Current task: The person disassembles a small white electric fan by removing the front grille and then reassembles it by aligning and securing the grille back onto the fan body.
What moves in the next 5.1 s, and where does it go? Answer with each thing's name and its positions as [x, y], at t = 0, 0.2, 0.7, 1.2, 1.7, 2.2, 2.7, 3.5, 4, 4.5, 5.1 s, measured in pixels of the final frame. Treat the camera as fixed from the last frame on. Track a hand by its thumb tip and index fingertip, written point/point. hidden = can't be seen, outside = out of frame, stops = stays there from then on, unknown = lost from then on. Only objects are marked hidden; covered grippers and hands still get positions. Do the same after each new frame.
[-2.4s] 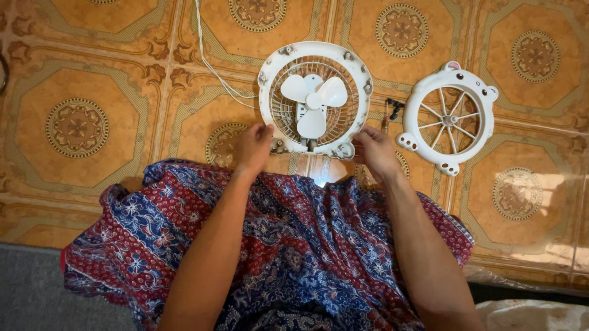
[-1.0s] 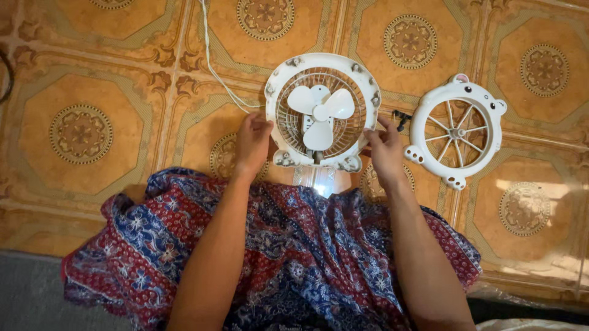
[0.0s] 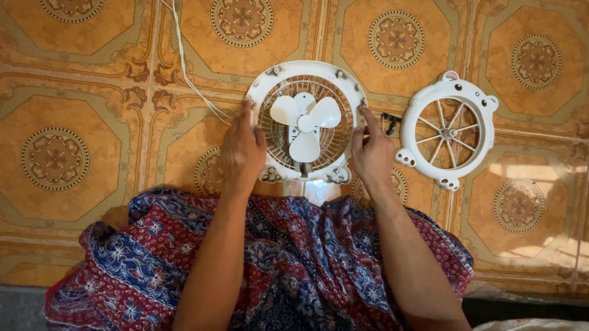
white fan body with blades: [306, 121] [307, 121] [317, 117] stops
white bear-shaped front grille: [447, 133] [447, 133] [447, 133] [451, 136] [433, 135] [457, 132] [394, 102] [308, 100] [307, 103] [310, 108] [313, 108]
left hand: [259, 127]/[244, 100] [264, 124]/[245, 97] [374, 154]/[370, 120] [424, 173]/[422, 149] [397, 162]/[397, 143] [411, 159]/[407, 140] [357, 142]/[335, 121] [309, 150]/[295, 127] [316, 128]/[303, 100] [316, 128]/[308, 103] [320, 127]/[312, 103]
right hand: [358, 128]/[363, 106] [355, 128]/[364, 106] [406, 148]/[441, 113] [450, 172]/[470, 161] [443, 168]/[474, 170] [475, 167]/[496, 167] [431, 141]/[438, 132] [357, 126]/[356, 122] [360, 129]/[356, 123] [404, 120]/[406, 117] [402, 128]/[409, 121]

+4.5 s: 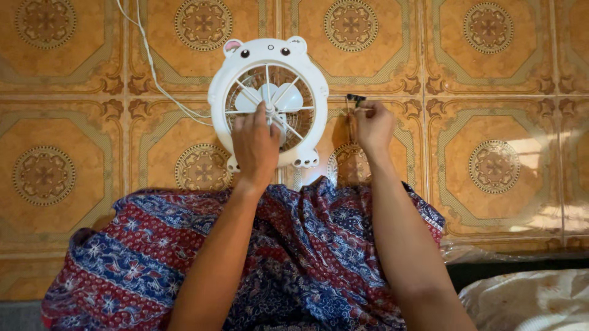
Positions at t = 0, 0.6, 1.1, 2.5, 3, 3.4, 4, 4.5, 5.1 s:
white bear-shaped front grille: [269, 108] [273, 106] [269, 100] [278, 87] [269, 89] [237, 80] stops
small black plastic insert: [356, 113] [360, 111] hidden [341, 111] [335, 109] [308, 133] hidden hidden hidden
left hand: [274, 125]/[262, 102] [278, 123]/[266, 101] [275, 119]/[262, 95] [264, 153]/[249, 155] [265, 146]/[257, 119] [244, 139]/[231, 115] [239, 137]/[228, 114] stops
right hand: [360, 107]/[362, 104] [362, 116]/[368, 108] [365, 107]/[371, 108] [333, 115]/[332, 109] [329, 113]/[326, 112] [316, 140]/[312, 135] [301, 142]/[294, 132] [305, 139]/[293, 129] [297, 146]/[290, 128]

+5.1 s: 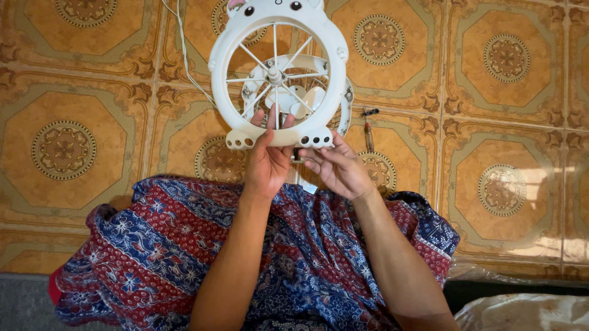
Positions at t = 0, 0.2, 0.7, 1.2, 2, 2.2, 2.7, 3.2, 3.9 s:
white bear-shaped front grille: [275, 75] [273, 74] [276, 76] [326, 99] [358, 134] [358, 133] [347, 89] [301, 101] [309, 92]
small black plastic insert: hidden hidden [319, 157] hidden hidden hidden [362, 120] [338, 128] [297, 141]
left hand: [269, 133]/[261, 112] [267, 131]/[260, 111] [269, 134]/[261, 112] [278, 136]/[294, 124] [295, 153]/[329, 155] [296, 154]/[322, 152] [262, 120]/[271, 107] [255, 119]/[262, 107] [256, 117]/[269, 102]
right hand: [324, 148]/[318, 129] [324, 148]/[318, 128] [321, 140]/[311, 135] [338, 122]/[332, 115] [350, 121]/[343, 115] [331, 118]/[335, 118] [351, 113]/[354, 119] [350, 109]/[350, 104] [285, 149]/[297, 133]

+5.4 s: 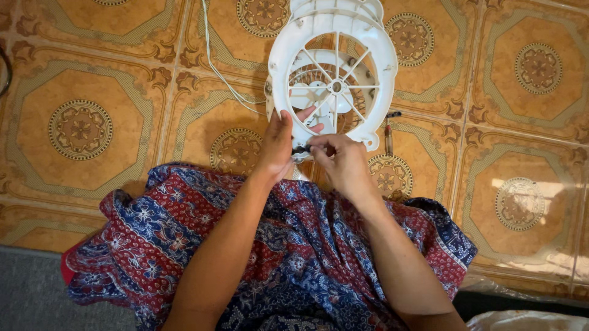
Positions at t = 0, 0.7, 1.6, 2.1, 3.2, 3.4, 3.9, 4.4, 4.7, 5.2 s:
white bear-shaped front grille: [337, 86] [342, 90] [314, 75] [306, 74] [307, 75] [309, 75] [311, 75] [311, 74] [309, 73] [322, 69]
small black plastic insert: [301, 149] [303, 151] [365, 136] [363, 129] [341, 137] [341, 138] [340, 138] [341, 137] [345, 136] [363, 134]
left hand: [282, 111]/[293, 96] [286, 113]/[295, 94] [253, 101]/[264, 85] [246, 102]/[257, 84] [245, 101]/[256, 82] [246, 101]/[258, 83] [247, 100]/[258, 81] [247, 98]/[259, 82] [246, 100]/[258, 83] [264, 99]/[273, 78]
right hand: [315, 150]/[314, 140] [317, 152]/[316, 143] [371, 138]/[361, 131] [363, 125]/[362, 124] [348, 136]/[358, 126] [350, 142]/[357, 124] [346, 140]/[350, 134] [346, 138]/[351, 133] [361, 140]/[360, 130] [421, 113]/[424, 108]

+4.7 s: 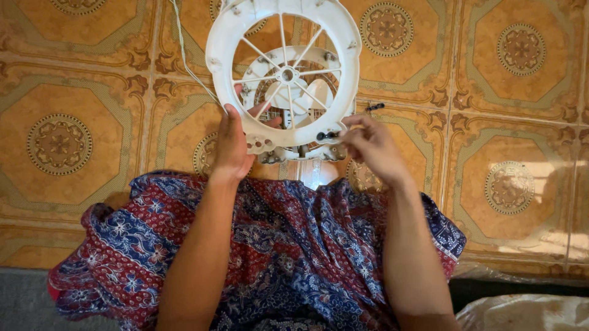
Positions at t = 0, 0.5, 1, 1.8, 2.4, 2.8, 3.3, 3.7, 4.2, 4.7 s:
white bear-shaped front grille: [287, 74] [299, 69] [304, 68] [309, 72] [300, 70] stops
small black plastic insert: [328, 135] [346, 131] [349, 126] [350, 132] [347, 131] [344, 131] [342, 131] [343, 131] [340, 131] [335, 133]
small black plastic insert: [375, 107] [375, 107] [377, 100] [395, 77] [334, 110] [295, 132] [286, 138] [280, 131] [276, 135] [266, 143]
left hand: [224, 106]/[237, 88] [241, 103]/[252, 82] [248, 97]/[257, 81] [247, 102]/[263, 82] [234, 103]/[255, 80] stops
right hand: [345, 137]/[343, 128] [405, 106]/[408, 101] [383, 110]/[385, 95] [387, 86]/[406, 70] [305, 125]/[295, 117] [290, 141]/[289, 125] [281, 149]/[285, 134] [281, 141]/[280, 120] [276, 143]/[279, 136] [285, 154]/[273, 144]

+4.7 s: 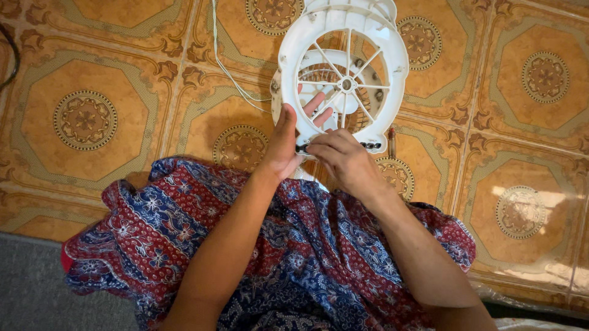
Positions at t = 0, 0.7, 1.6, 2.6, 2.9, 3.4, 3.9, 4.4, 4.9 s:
white bear-shaped front grille: [347, 85] [343, 78] [340, 73] [355, 82] [358, 75] [355, 75] [358, 75] [354, 73] [351, 72]
small black plastic insert: [371, 145] [376, 140] [377, 133] [380, 143] [387, 138] [389, 135] [391, 136] [386, 132] [387, 125]
small black plastic insert: [304, 148] [306, 146] [309, 144] [311, 146] [316, 141] stops
left hand: [280, 106]/[298, 84] [277, 103]/[296, 85] [274, 102]/[292, 83] [294, 106]/[312, 104] [314, 125]/[312, 113] [311, 143]/[308, 136] [312, 144]/[310, 138] [308, 139]/[302, 133] [309, 141]/[304, 134]
right hand: [320, 160]/[310, 150] [313, 160]/[309, 149] [325, 144]/[323, 145] [317, 143]/[315, 146] [324, 137]/[322, 140] stops

